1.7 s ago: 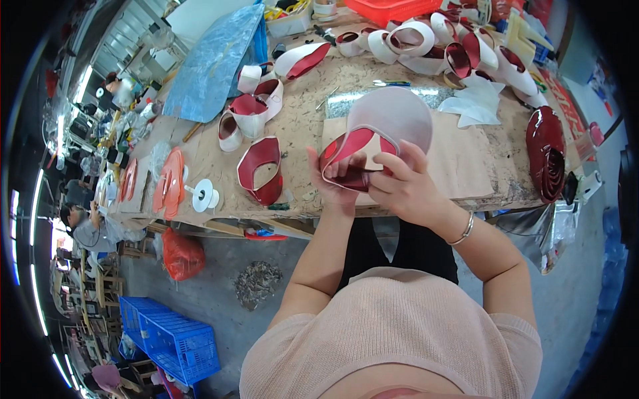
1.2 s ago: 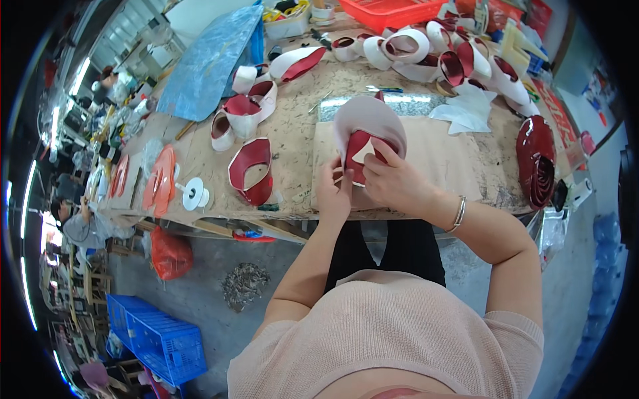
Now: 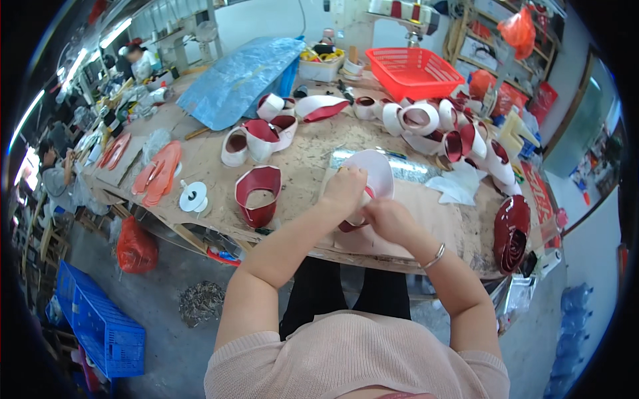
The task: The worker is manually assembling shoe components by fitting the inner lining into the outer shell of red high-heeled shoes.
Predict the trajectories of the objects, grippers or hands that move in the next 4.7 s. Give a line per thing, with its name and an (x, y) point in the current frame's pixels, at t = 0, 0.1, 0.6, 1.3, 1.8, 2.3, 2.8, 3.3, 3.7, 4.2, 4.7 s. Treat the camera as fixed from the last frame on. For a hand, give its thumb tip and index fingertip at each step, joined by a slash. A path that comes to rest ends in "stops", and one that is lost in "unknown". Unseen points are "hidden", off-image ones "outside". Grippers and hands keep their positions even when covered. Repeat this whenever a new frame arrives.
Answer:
red patent shoe upper with lining: (367, 185) (370, 196) (372, 226) (363, 228) (362, 234) (365, 222) (367, 236) (373, 230) (377, 230) (379, 233) (386, 233)
left hand: (356, 187)/(355, 179) (361, 191)/(362, 188) (357, 216)/(360, 207) (361, 253)/(353, 236) (371, 272)/(349, 235) (373, 258)/(354, 227) (350, 249)/(356, 230) (358, 240)/(360, 223) (355, 241)/(366, 226) (359, 233)/(375, 219) (370, 230)/(383, 215)
right hand: (365, 212)/(368, 214) (372, 200)/(376, 201) (397, 214)/(391, 208) (369, 218)/(366, 209) (351, 214)/(359, 204) (371, 212)/(373, 196) (358, 211)/(366, 209) (384, 219)/(387, 204) (375, 211)/(382, 202) (382, 213)/(384, 201) (395, 217)/(389, 200)

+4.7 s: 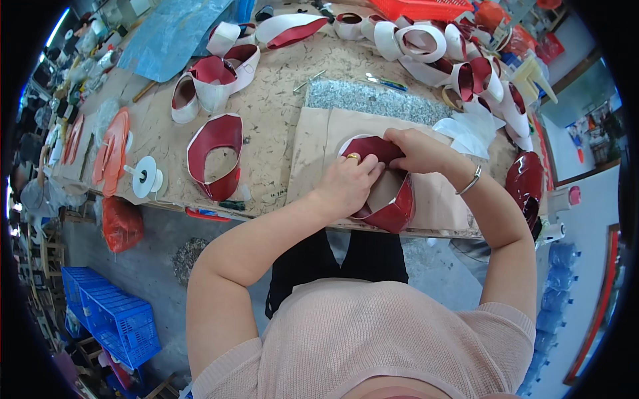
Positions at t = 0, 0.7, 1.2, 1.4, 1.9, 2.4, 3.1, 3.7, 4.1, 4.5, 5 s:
red patent shoe upper with lining: (383, 188) (386, 186) (378, 188) (380, 179) (371, 131) (368, 153) (342, 156) (209, 71) (174, 166) (181, 155) (181, 155)
red patent shoe upper with lining: (215, 158) (215, 158) (215, 158) (215, 158) (215, 158) (215, 158) (215, 158) (215, 158) (182, 189) (185, 179) (185, 179)
red patent shoe upper with lining: (185, 99) (185, 99) (185, 99) (185, 99) (185, 99) (185, 99) (185, 99) (185, 99) (185, 99) (181, 89) (173, 55)
tangle of white and red shoe uppers: (219, 79) (219, 79) (219, 79) (219, 79) (219, 79) (219, 79) (219, 79) (219, 79) (219, 79) (219, 79) (232, 64)
left hand: (364, 185)/(380, 165) (371, 181)/(391, 164) (398, 179)/(410, 150) (386, 128)/(381, 101) (354, 185)/(357, 167) (352, 187)/(362, 171) (383, 216)/(369, 176) (261, 153)/(255, 142) (218, 198)/(200, 188) (202, 107)/(189, 89) (167, 83)/(173, 81)
right hand: (394, 167)/(387, 144) (415, 173)/(414, 151) (415, 173)/(412, 148) (413, 173)/(409, 141) (385, 146)/(400, 130) (399, 177)/(413, 151) (387, 136)/(386, 150) (374, 163)/(370, 152) (364, 189)/(364, 186) (348, 195)/(350, 189) (241, 90)/(247, 75)

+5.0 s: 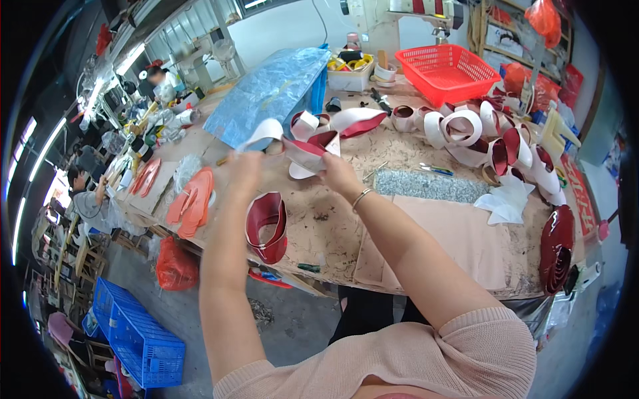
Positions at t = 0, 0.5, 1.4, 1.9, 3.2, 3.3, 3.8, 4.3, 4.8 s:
red patent shoe upper with lining: (262, 137) (264, 124) (231, 167) (439, 209) (435, 198) (445, 206) (458, 244) (404, 220) (426, 210)
tangle of white and red shoe uppers: (310, 153) (315, 148) (320, 172) (324, 166) stops
thin white reinforcement piece: hidden hidden hidden (508, 200) (432, 222) (427, 238) (461, 270) (520, 265) (429, 253)
left hand: (257, 160)/(261, 159) (242, 145)/(242, 145) (222, 139)/(220, 141) (461, 206)/(450, 182) (426, 217)/(427, 211) (443, 225)/(444, 218) (452, 275)/(466, 250) (413, 247)/(420, 218) (412, 247)/(413, 225)
right hand: (318, 175)/(322, 163) (338, 171)/(339, 163) (354, 192)/(358, 165) (511, 197)/(514, 193) (470, 202)/(468, 195) (469, 210)/(466, 202) (480, 265)/(475, 263) (522, 266)/(531, 247) (444, 252)/(446, 233)

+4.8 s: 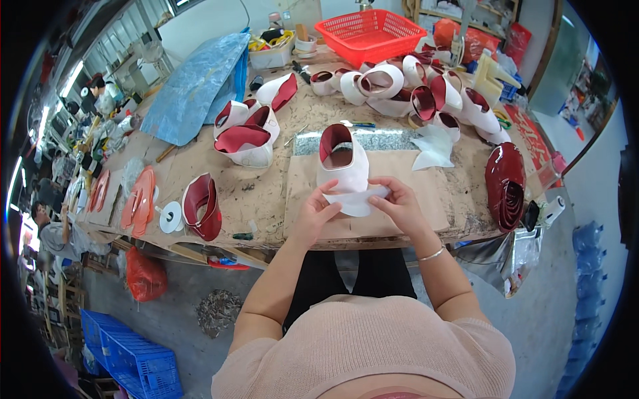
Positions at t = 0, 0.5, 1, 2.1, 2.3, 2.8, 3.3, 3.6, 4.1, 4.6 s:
red patent shoe upper with lining: (342, 160) (336, 161) (338, 162) (334, 162) (338, 171) (339, 194) (324, 188) (300, 228) (302, 188) (295, 196)
thin white reinforcement piece: (354, 201) (337, 187) (336, 184) (331, 184) (333, 196) (336, 221) (316, 190) hidden hidden hidden
left hand: (333, 198)/(334, 178) (323, 191)/(315, 171) (327, 190)/(317, 168) (348, 221)/(317, 182) (343, 232)/(319, 192) (328, 248)/(323, 220) (306, 224)/(285, 206) (293, 195)/(292, 181) (239, 203)/(261, 170) (314, 194)/(311, 193)
right hand: (369, 198)/(369, 180) (348, 188)/(355, 169) (347, 189)/(354, 172) (338, 205)/(340, 184) (342, 224)/(343, 197) (347, 243)/(340, 227) (344, 212)/(340, 207) (334, 202)/(319, 210) (349, 165)/(342, 163) (323, 173)/(318, 165)

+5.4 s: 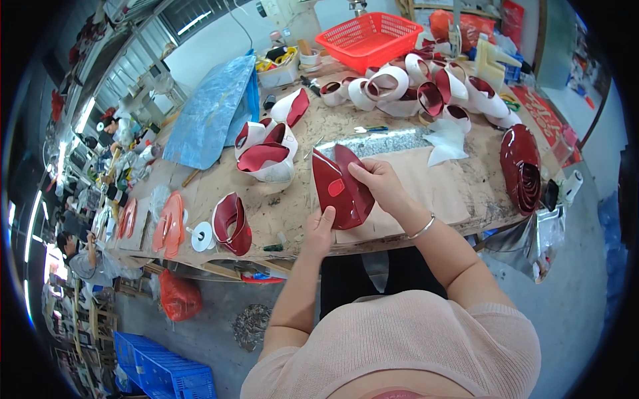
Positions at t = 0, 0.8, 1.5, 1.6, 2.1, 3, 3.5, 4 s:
red patent shoe upper with lining: (341, 187) (347, 198) (332, 185) (327, 176) (358, 161) (369, 157) (368, 158) (364, 151)
left hand: (333, 206)/(346, 202) (305, 176)/(323, 169) (290, 174)/(307, 160) (293, 175)/(309, 162) (348, 198)/(351, 194) (366, 188)/(362, 187) (371, 192)/(360, 186) (374, 193)/(358, 185)
right hand: (352, 165)/(344, 171) (351, 173)/(340, 174) (339, 189)/(334, 177) (342, 194)/(337, 177) (386, 197)/(387, 194) (385, 186)/(382, 176) (383, 188)/(386, 179) (379, 183)/(381, 179)

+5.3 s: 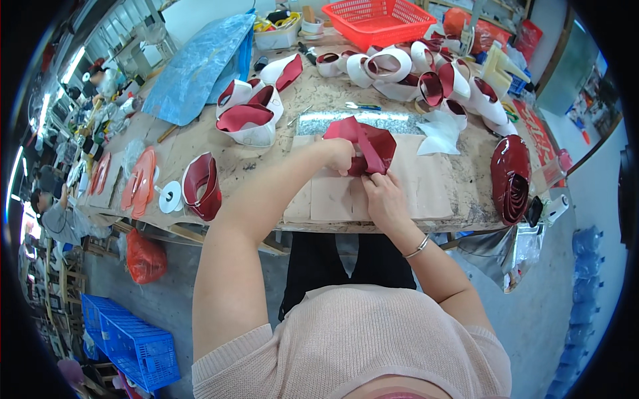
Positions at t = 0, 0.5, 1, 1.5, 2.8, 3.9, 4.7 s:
red patent shoe upper with lining: (363, 146) (363, 136) (345, 142) (344, 144) (332, 151) (326, 151) (330, 142)
left hand: (342, 177)/(345, 167) (341, 172)/(344, 163) (338, 173)/(338, 168) (331, 173)/(330, 167) (316, 171)/(313, 167) (347, 193)/(341, 168) (366, 184)/(361, 172)
right hand: (371, 188)/(366, 176) (363, 193)/(363, 181) (358, 192)/(355, 175) (355, 189)/(353, 175) (330, 188)/(326, 174) (366, 187)/(355, 170) (363, 123)/(355, 126)

